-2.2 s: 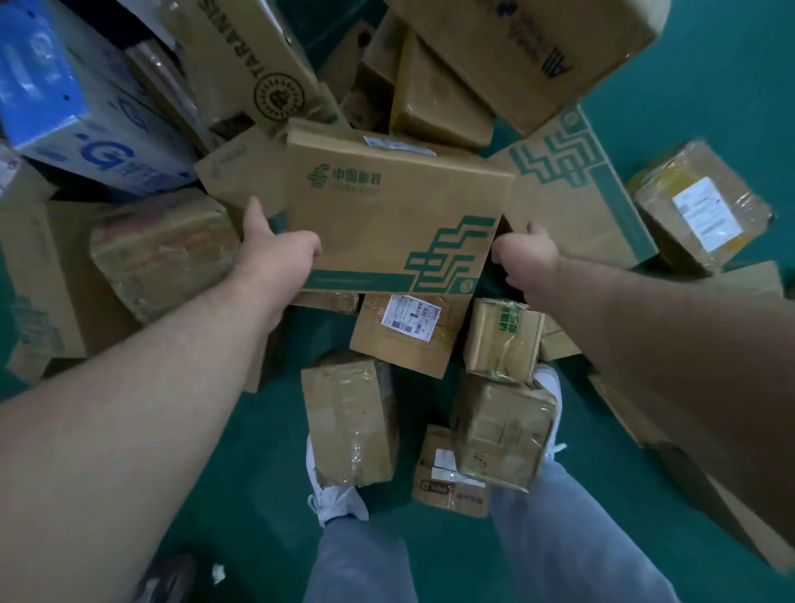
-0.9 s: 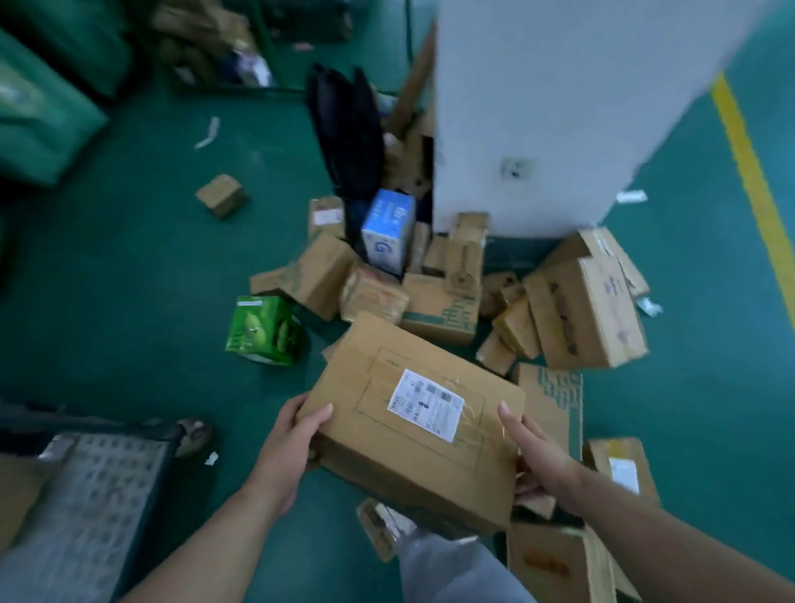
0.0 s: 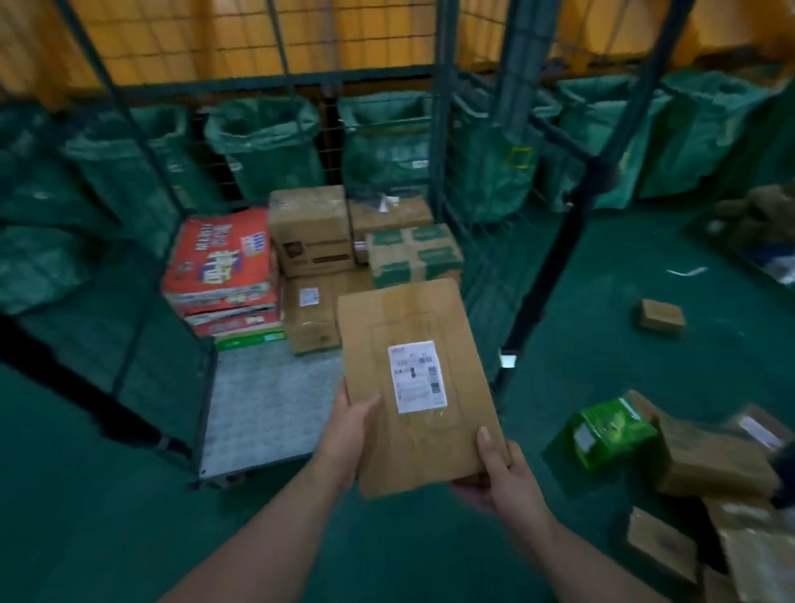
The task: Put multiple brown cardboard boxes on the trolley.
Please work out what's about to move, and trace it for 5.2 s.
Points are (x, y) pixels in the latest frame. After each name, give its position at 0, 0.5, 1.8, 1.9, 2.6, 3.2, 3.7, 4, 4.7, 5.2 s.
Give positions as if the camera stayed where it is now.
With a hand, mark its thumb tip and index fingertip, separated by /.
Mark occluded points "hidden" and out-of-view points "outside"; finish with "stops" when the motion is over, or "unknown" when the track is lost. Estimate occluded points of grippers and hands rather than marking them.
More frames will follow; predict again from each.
China Post cardboard box with white label: (416, 385) (351, 331) (297, 292) (300, 300) (300, 286) (296, 283) (296, 283) (296, 283) hidden hidden
left hand: (380, 389)/(366, 369) (326, 347)/(304, 342) (254, 282)/(253, 287) (259, 289)/(259, 295) (277, 295)/(279, 302) (286, 291)/(287, 304) (311, 317)/(303, 322) (334, 332)/(329, 338) outside outside
right hand: (478, 433)/(477, 446) (393, 341)/(396, 354) (307, 283)/(312, 299) (311, 295)/(317, 311) (317, 287)/(316, 296) (317, 296)/(323, 314) (335, 334)/(327, 342) (355, 403)/(346, 416) outside outside

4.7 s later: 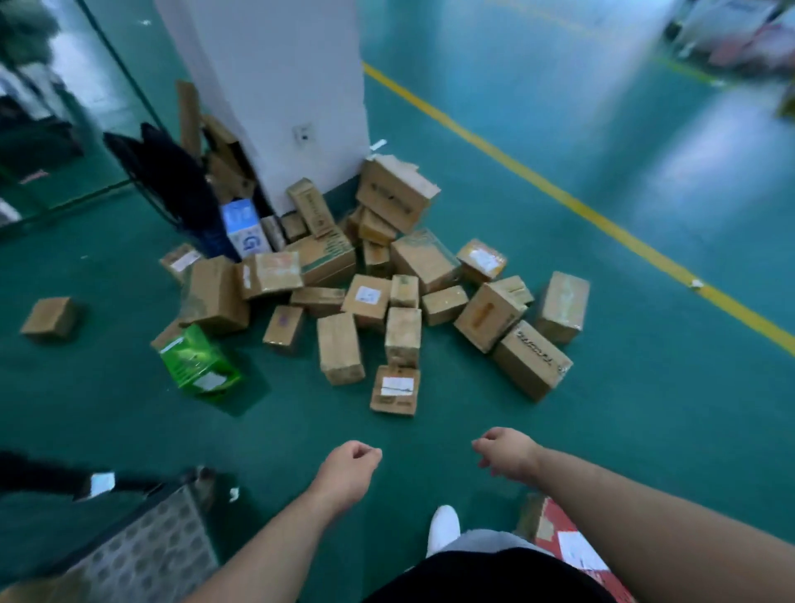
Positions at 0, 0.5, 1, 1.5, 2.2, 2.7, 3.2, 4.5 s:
China Post cardboard box with orange tape: (425, 260) (425, 260) (425, 260) (425, 260) (425, 260) (425, 260) (425, 257) (412, 217)
left hand: (376, 450)/(377, 463) (398, 350)/(398, 362) (450, 256)/(449, 266) (484, 201)/(485, 211) (418, 184)/(419, 192) (424, 220)/(426, 227) (429, 264)/(427, 268) (401, 204)/(408, 214)
right hand: (477, 442)/(477, 455) (499, 363)/(499, 374) (529, 300)/(525, 310) (558, 220)/(557, 231) (483, 195)/(486, 204) (459, 227)/(461, 235) (455, 257)/(460, 255) (459, 169)/(454, 179)

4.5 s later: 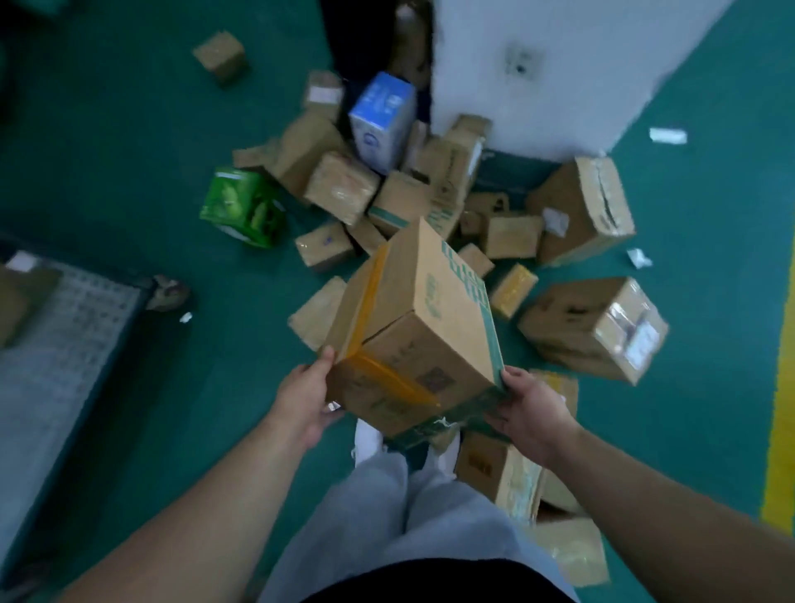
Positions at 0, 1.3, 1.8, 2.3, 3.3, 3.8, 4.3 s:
China Post cardboard box with orange tape: (416, 333) outside outside outside outside outside outside
left hand: (332, 346)/(342, 360) outside outside outside outside outside outside
right hand: (505, 376)/(491, 372) outside outside outside outside outside outside

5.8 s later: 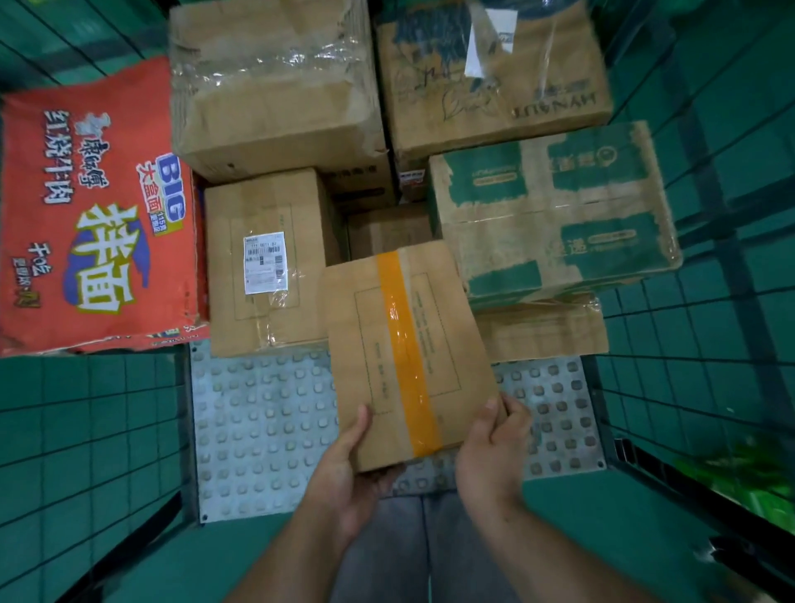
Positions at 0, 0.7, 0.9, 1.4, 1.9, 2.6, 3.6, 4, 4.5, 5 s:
China Post cardboard box with orange tape: (410, 357) (395, 287) (389, 254) stops
left hand: (373, 407)/(384, 410) (355, 327)/(364, 328) (352, 296)/(363, 300) (356, 288)/(370, 303) (373, 456)/(376, 466) outside outside outside outside outside
right hand: (493, 397)/(493, 397) (456, 329)/(493, 321) (448, 298)/(492, 295) (444, 290)/(486, 293) (492, 488)/(484, 482) outside outside outside outside outside

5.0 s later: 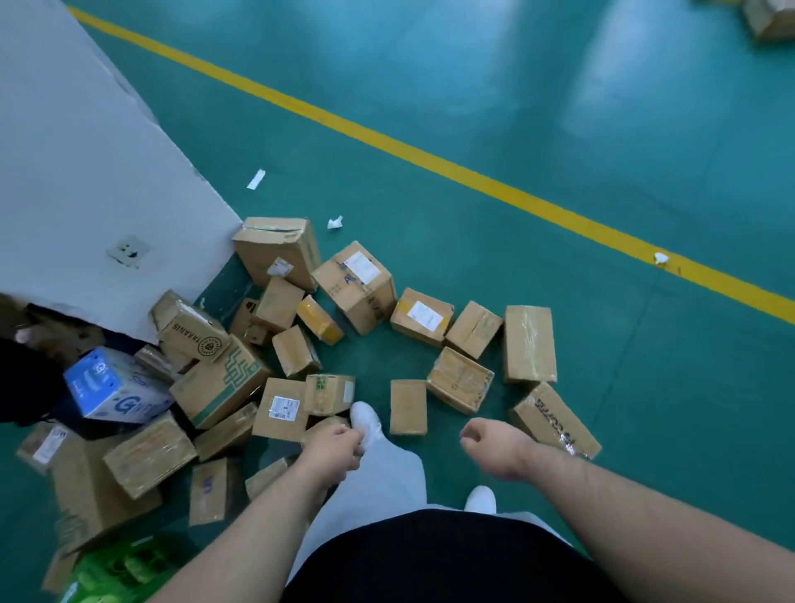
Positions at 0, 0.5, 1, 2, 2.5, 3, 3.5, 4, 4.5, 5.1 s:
cardboard box with blue-printed tape: (355, 286) (355, 286) (355, 286) (363, 299) (364, 316) (321, 337) outside outside outside outside
left hand: (358, 433)/(360, 443) (248, 337)/(252, 345) (286, 325)/(289, 336) (324, 292)/(341, 299) (320, 314)/(337, 320) (287, 352)/(302, 363) outside outside outside unknown
right hand: (464, 436)/(462, 439) (367, 326)/(370, 334) (368, 318)/(374, 327) (376, 260)/(377, 275) (381, 272)/(377, 283) (322, 286)/(337, 293) outside outside outside outside

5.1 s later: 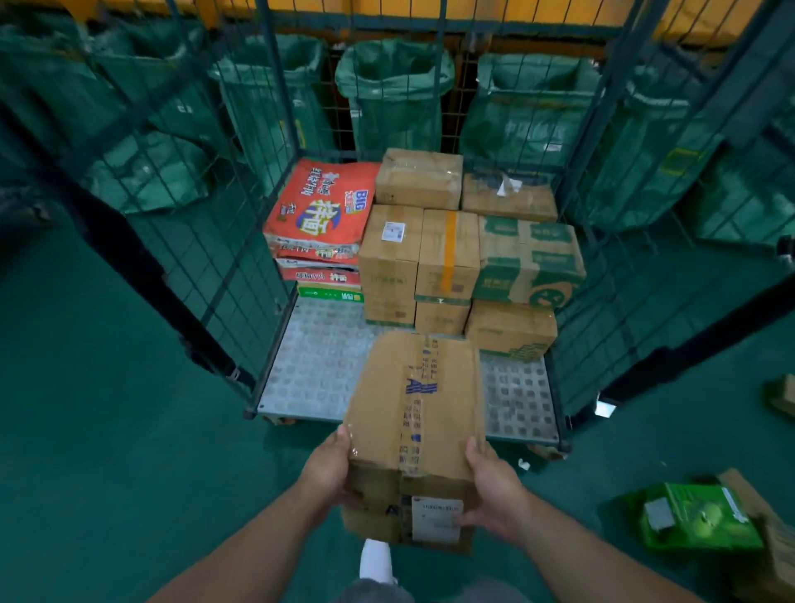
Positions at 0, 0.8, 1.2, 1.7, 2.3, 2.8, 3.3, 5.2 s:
cardboard box with blue-printed tape: (414, 433) (429, 154) (350, 128) (297, 126) (312, 99) (308, 98) (315, 114) (324, 109)
left hand: (342, 421)/(357, 431) (398, 217)/(398, 257) (349, 203)/(360, 230) (281, 190)/(284, 203) (305, 152)/(321, 186) (295, 163)/(309, 172) (321, 152)/(321, 168) (367, 182)/(368, 184)
right hand: (470, 435)/(459, 438) (444, 235)/(440, 239) (372, 213)/(362, 225) (334, 201)/(332, 201) (357, 149)/(360, 172) (338, 153)/(349, 162) (361, 152)/(364, 158) (390, 189)/(384, 192)

